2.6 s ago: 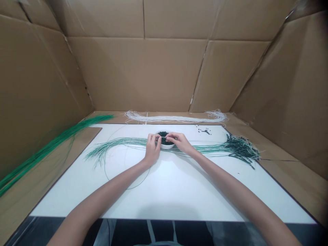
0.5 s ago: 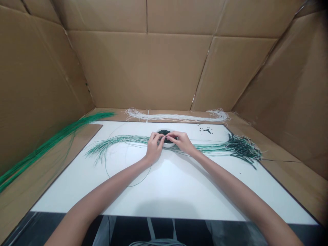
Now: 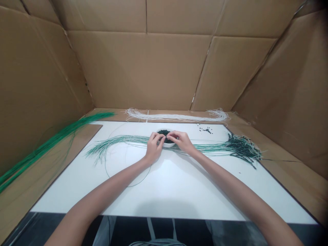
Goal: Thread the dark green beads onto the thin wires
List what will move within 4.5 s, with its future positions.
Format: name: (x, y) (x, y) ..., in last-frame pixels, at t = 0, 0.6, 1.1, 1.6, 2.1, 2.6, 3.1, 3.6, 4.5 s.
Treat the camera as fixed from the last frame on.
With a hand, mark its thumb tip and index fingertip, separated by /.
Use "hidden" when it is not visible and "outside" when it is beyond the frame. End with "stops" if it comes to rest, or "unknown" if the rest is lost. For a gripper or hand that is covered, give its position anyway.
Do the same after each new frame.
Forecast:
left hand: (164, 139)/(166, 138) (159, 139)/(165, 134) (160, 139)/(163, 132) (164, 141)/(165, 138) (157, 136)/(159, 133) (160, 132)/(161, 133) (158, 133)/(159, 134) (160, 137)/(161, 137) (162, 139)/(164, 138)
right hand: (168, 137)/(167, 138) (169, 136)/(167, 137) (167, 138)/(165, 138) (167, 137)/(165, 139) (171, 131)/(170, 133) (166, 132)/(163, 132) (164, 137)/(161, 139) (169, 137)/(166, 137) (170, 137)/(167, 137)

